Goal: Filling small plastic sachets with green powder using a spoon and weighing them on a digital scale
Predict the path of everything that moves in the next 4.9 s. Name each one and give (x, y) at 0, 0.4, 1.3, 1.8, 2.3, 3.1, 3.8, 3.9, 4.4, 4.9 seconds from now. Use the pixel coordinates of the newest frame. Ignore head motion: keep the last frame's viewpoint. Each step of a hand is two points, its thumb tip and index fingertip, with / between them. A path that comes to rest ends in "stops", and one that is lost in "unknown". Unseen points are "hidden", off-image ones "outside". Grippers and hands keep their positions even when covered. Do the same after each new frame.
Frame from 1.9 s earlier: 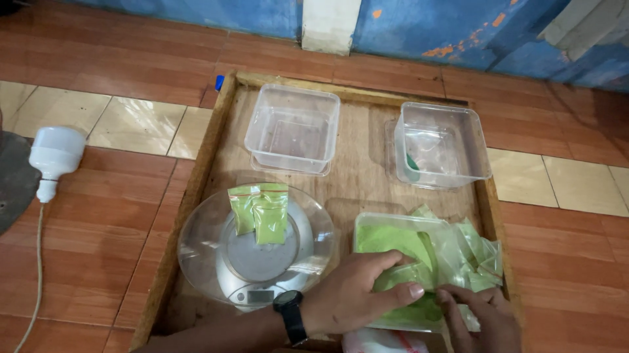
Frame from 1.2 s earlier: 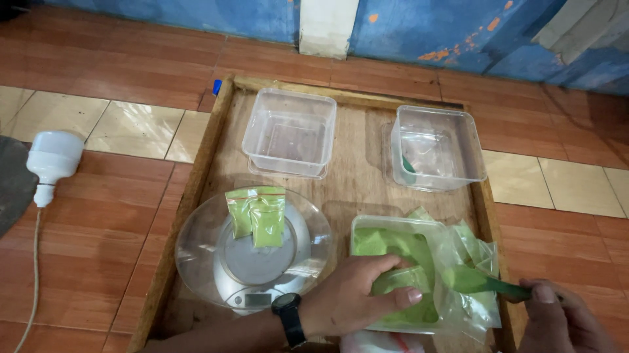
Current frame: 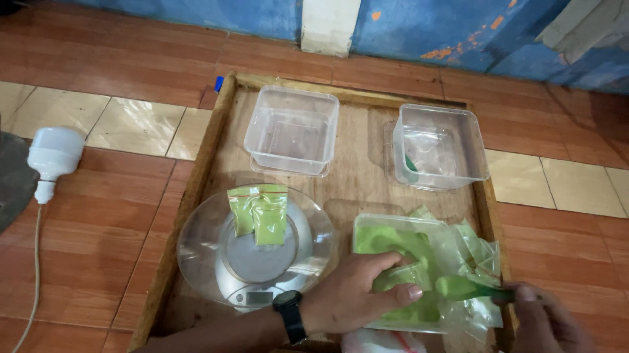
green plastic spoon: (483, 291) (464, 287) (465, 292) (490, 285) (432, 306) (481, 285) (439, 295) (448, 295) (477, 285) (477, 284)
left hand: (418, 290)/(415, 271) (421, 291)/(409, 287) (417, 291)/(417, 272) (418, 292)/(417, 273) (416, 286)/(415, 273) (420, 295)/(409, 291) (421, 294)/(406, 295) (420, 295)/(406, 293) (421, 297)/(395, 296) (415, 294)/(416, 272)
right hand: (523, 289)/(504, 292) (510, 297)/(492, 285) (499, 288)/(488, 282) (540, 296)/(526, 291) (444, 294)/(442, 290) (538, 297)/(525, 293) (452, 291)/(447, 290) (473, 289)/(467, 287) (520, 284)/(503, 282) (521, 289)/(505, 287)

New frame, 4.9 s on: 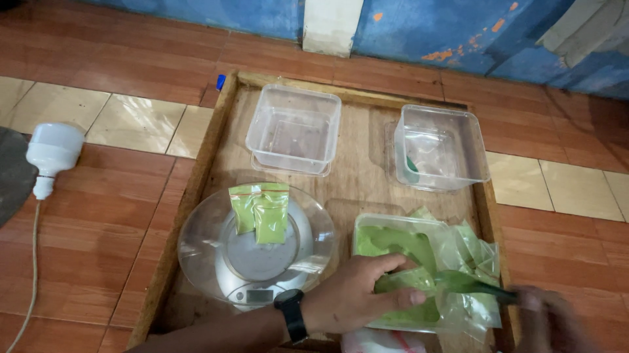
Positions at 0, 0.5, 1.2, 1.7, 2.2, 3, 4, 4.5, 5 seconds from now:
green plastic spoon: (480, 286) (447, 298) (443, 294) (466, 293) (445, 301) (508, 296) (441, 301) (467, 282) (515, 282)
small clear sachet with green powder: (404, 281) (404, 281) (401, 285) (414, 295) (394, 269) (409, 279) stops
left hand: (420, 295)/(420, 273) (422, 289)/(409, 290) (425, 295)/(401, 295) (422, 308)/(431, 281) (388, 244)/(426, 267) (419, 286)/(416, 274) (415, 282)/(413, 270) (421, 290)/(419, 272) (415, 289)/(415, 276)
right hand: (524, 292)/(508, 290) (474, 293)/(468, 290) (472, 299)/(461, 288) (497, 293)/(488, 288) (460, 297)/(458, 293) (560, 299)/(544, 293) (461, 292)/(457, 290) (508, 291)/(494, 288) (565, 284)/(552, 279)

